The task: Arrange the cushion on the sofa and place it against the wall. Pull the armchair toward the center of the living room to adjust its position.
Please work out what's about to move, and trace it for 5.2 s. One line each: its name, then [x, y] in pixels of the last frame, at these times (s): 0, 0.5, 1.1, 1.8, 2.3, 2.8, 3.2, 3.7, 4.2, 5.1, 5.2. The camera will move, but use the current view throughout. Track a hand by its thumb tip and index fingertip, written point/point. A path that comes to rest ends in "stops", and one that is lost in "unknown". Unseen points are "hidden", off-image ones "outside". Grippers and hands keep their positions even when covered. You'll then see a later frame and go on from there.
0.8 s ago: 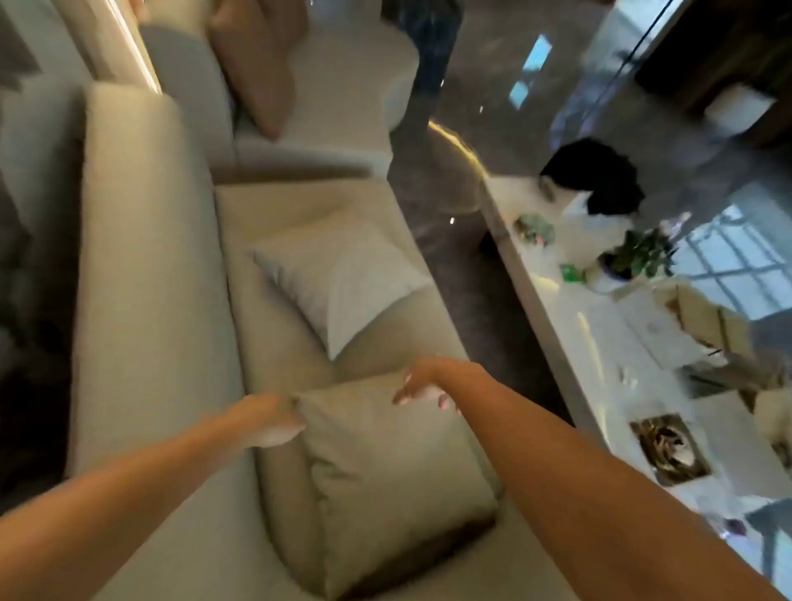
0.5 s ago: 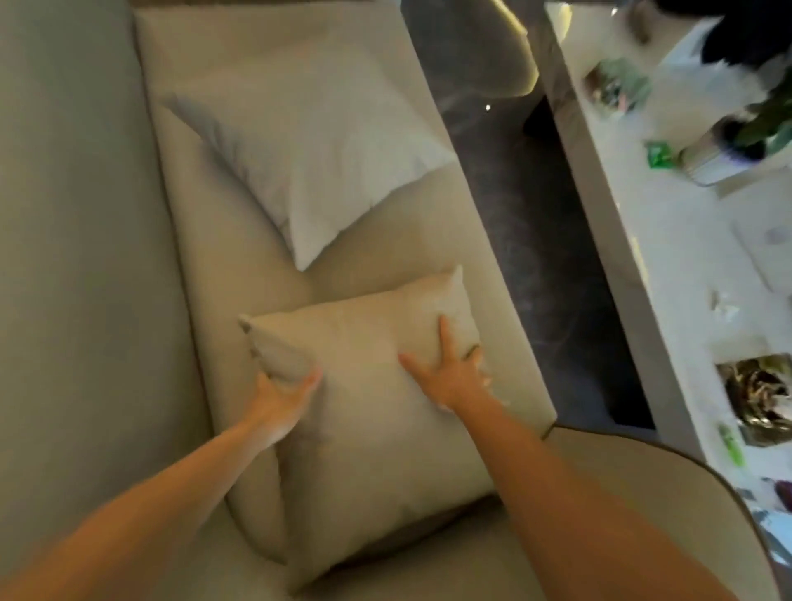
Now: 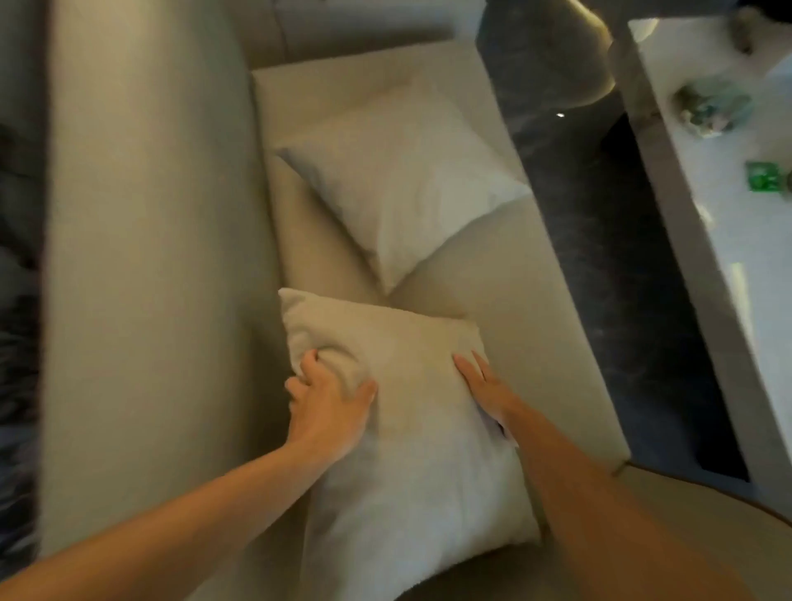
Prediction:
beige square cushion: [402, 452] [283, 441] [264, 298] [264, 298] [292, 430] [189, 343] stops
beige square cushion: [402, 180] [402, 180] [394, 184] [231, 102] [238, 84] stops
curved beige sofa: [316, 266] [316, 266] [316, 266] [316, 266] [316, 266] [398, 389] [393, 468] [362, 501] [295, 401] outside outside
left hand: [374, 378]/[313, 348] [299, 348]/[271, 306] [389, 206]/[335, 214] [225, 133]/[172, 81] [155, 321]/[152, 299] outside outside outside [73, 547]/[33, 478] outside unknown
right hand: [454, 355]/[472, 349] [337, 332]/[355, 339] [402, 199]/[444, 180] [257, 154]/[250, 200] [243, 325]/[255, 298] outside outside outside outside/[225, 539] outside unknown

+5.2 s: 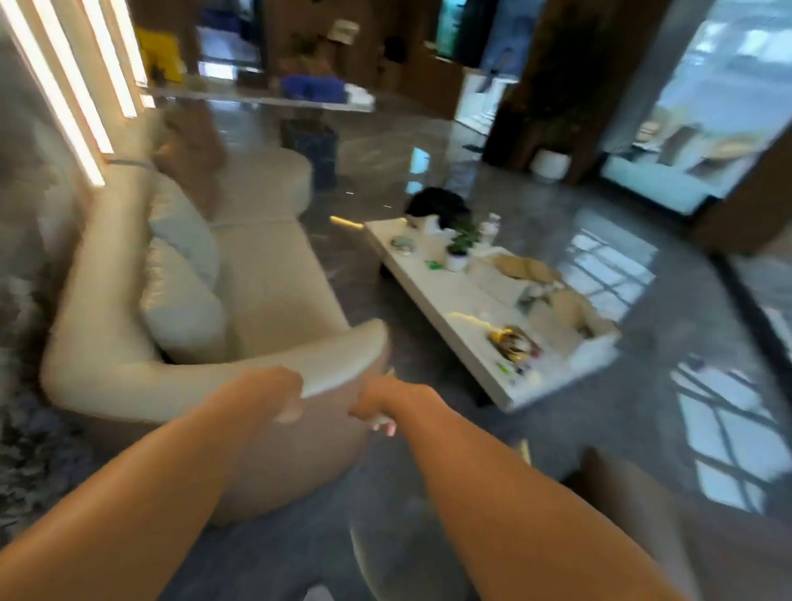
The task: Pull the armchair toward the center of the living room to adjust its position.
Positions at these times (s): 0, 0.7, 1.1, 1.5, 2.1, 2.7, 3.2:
left hand: [294, 401]/[290, 392] outside unknown
right hand: [350, 411]/[364, 408] outside unknown

